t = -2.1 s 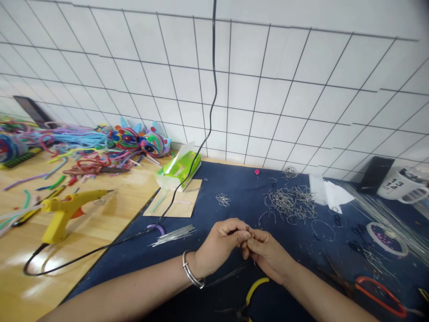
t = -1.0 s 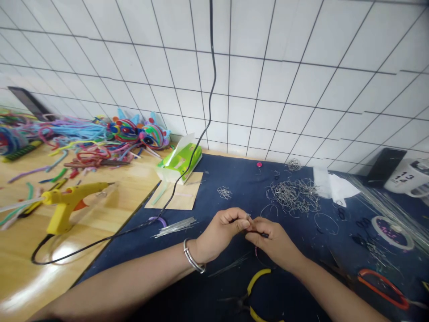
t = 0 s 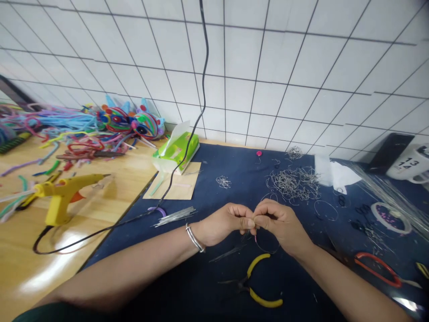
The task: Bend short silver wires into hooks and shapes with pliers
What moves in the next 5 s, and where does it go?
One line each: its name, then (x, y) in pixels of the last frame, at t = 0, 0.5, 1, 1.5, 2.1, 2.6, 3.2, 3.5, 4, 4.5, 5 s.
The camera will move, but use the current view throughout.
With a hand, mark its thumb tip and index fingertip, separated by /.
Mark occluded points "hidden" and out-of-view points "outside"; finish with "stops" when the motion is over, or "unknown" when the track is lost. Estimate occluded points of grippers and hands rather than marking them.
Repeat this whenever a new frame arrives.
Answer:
left hand: (256, 223)/(256, 228) (255, 219)/(258, 231) (254, 220)/(259, 233) (248, 219)/(251, 234) (253, 223)/(255, 235) (236, 251)/(232, 251) (237, 242)/(231, 244) (237, 244)/(231, 245) (236, 244)/(233, 246) (233, 243)/(228, 245) (236, 240)/(236, 242)
right hand: (256, 217)/(255, 223) (258, 212)/(258, 218) (258, 211)/(259, 218) (253, 221)/(251, 222) (264, 206)/(266, 209) (267, 198)/(270, 204) (261, 203)/(263, 207) stops

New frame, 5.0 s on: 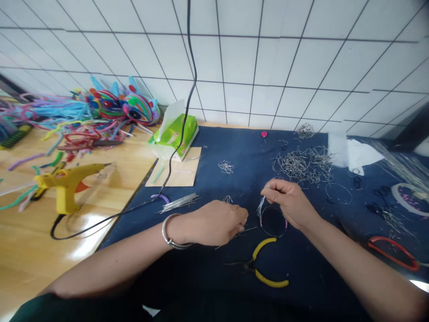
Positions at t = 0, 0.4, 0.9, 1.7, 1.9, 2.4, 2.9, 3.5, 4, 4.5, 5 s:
bundle of short silver wires: (261, 205) (259, 205) (245, 209) (212, 172) (213, 174) (213, 179) (220, 163) (203, 169) (207, 165) (214, 171) (215, 173)
single short silver wire: (245, 230) (238, 207) hidden hidden hidden hidden hidden hidden hidden hidden hidden
left hand: (240, 227)/(240, 228) (246, 198)/(247, 192) (246, 204)/(241, 190) (217, 178)/(221, 177) (218, 182)/(220, 179) (220, 185)/(221, 184) (200, 148)/(219, 153) (181, 146)/(210, 146) (191, 147)/(212, 150) (214, 181)/(220, 176) (218, 183)/(221, 180)
right hand: (265, 191)/(268, 196) (264, 192)/(265, 197) (250, 196)/(254, 201) (215, 170)/(217, 175) (217, 174)/(217, 178) (217, 179)/(217, 182) (230, 150)/(228, 154) (208, 168)/(208, 170) (212, 164)/(211, 171) (215, 163)/(220, 171) (217, 166)/(222, 174)

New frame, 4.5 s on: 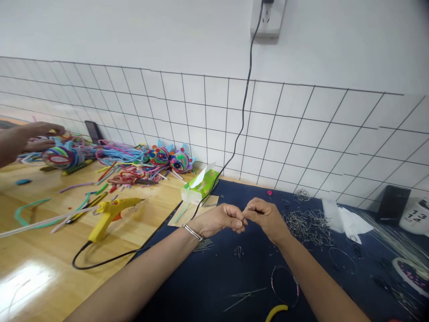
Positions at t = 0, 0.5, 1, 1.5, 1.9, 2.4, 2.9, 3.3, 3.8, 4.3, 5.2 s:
bundle of short silver wires: (243, 217) (243, 219) (244, 219) (246, 226) (241, 219) (236, 223) (237, 224) (246, 218) (247, 223) (261, 246) (272, 258)
left hand: (242, 225)/(245, 222) (245, 227)/(244, 225) (246, 225)/(248, 225) (248, 227)/(250, 226) (243, 226)/(242, 225) (239, 230)/(237, 231) (241, 232)/(237, 232) (245, 221)/(249, 223) (247, 227)/(247, 228) (260, 249)/(261, 252) (265, 260)/(267, 263)
right hand: (247, 212)/(247, 218) (246, 214)/(247, 221) (248, 213)/(249, 216) (249, 214)/(251, 218) (244, 218)/(242, 219) (239, 222)/(237, 226) (239, 223)/(239, 227) (249, 214)/(250, 219) (249, 222)/(248, 223) (267, 248)/(264, 249) outside

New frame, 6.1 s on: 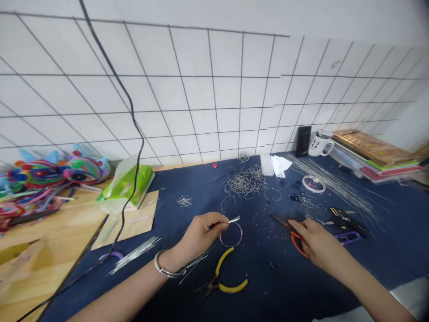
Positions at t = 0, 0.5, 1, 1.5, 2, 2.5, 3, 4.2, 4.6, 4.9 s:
bundle of short silver wires: (233, 220) (277, 211) (303, 209) (308, 215) (310, 215) (319, 217) (319, 214) (317, 216) (298, 210) (273, 222)
red-handled scissors: (294, 233) (318, 235) (350, 240) (342, 238) (337, 238) (339, 244) (336, 242) (329, 245) (320, 250) (297, 252)
left hand: (225, 225)/(230, 229) (270, 213)/(273, 214) (295, 212)/(298, 213) (300, 217)/(303, 220) (303, 218)/(304, 223) (310, 217)/(307, 226) (315, 213)/(309, 219) (313, 216)/(308, 220) (293, 210)/(291, 215) (269, 223)/(267, 230)
right hand: (305, 239)/(289, 222) (314, 244)/(302, 223) (336, 241)/(321, 238) (328, 235)/(318, 234) (327, 235)/(319, 236) (327, 237)/(322, 239) (326, 234)/(323, 235) (321, 233)/(322, 240) (317, 246)/(317, 242) (310, 267)/(302, 237)

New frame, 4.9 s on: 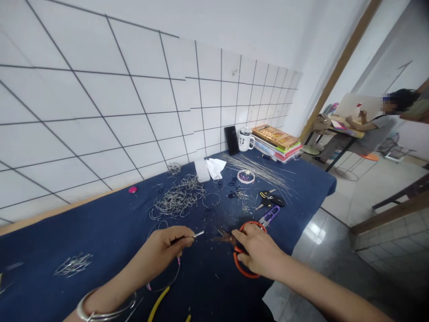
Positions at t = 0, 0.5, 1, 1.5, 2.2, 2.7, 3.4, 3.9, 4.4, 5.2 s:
bundle of short silver wires: (198, 234) (169, 262) (107, 298) outside (49, 308) (51, 306) (49, 308) (44, 314) outside outside
red-handled scissors: (238, 243) (233, 229) (237, 221) stops
left hand: (192, 238)/(194, 245) (167, 271)/(171, 270) (97, 313)/(112, 311) outside outside outside/(41, 308) outside outside outside outside
right hand: (242, 255)/(234, 231) (238, 238)/(232, 224) (133, 295)/(133, 288) (44, 321)/outside (74, 287)/(80, 292) (71, 288)/(82, 292) (74, 289)/(81, 294) (69, 292)/(76, 297) (69, 307)/(69, 315) (99, 321)/outside

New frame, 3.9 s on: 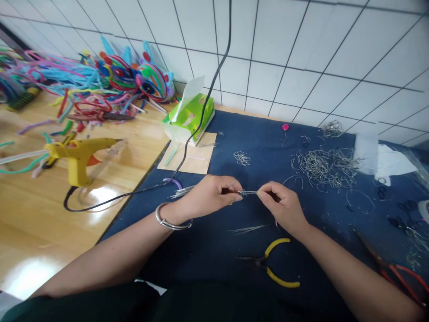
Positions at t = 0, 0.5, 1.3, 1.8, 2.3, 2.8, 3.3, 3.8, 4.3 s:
bundle of short silver wires: (248, 192) (246, 202) (253, 228) (251, 222) (249, 224) (243, 225) (245, 227) (246, 228) (252, 217)
left hand: (241, 196)/(242, 196) (239, 208)/(242, 199) (236, 226)/(240, 233) (242, 220)/(239, 226) (241, 223)/(236, 226) (235, 201)/(232, 206) (246, 193)/(243, 192) (251, 187)/(249, 187) (253, 210)/(255, 213)
right hand: (263, 192)/(260, 198) (259, 202)/(258, 208) (263, 228)/(264, 236) (264, 222)/(264, 230) (263, 225)/(258, 227) (264, 226)/(259, 230) (262, 228)/(261, 232) (267, 230)/(263, 234) (271, 217)/(265, 220)

